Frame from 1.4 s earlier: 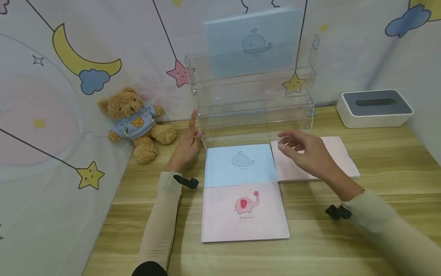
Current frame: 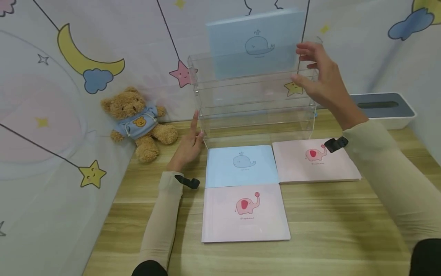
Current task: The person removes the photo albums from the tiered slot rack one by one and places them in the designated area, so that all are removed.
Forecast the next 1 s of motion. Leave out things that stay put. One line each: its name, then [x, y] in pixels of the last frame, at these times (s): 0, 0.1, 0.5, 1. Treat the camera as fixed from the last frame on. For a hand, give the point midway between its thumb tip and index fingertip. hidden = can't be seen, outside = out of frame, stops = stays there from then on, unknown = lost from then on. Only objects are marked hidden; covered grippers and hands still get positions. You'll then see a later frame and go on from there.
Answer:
right hand: [289, 63] [290, 57] [287, 33] [282, 25]

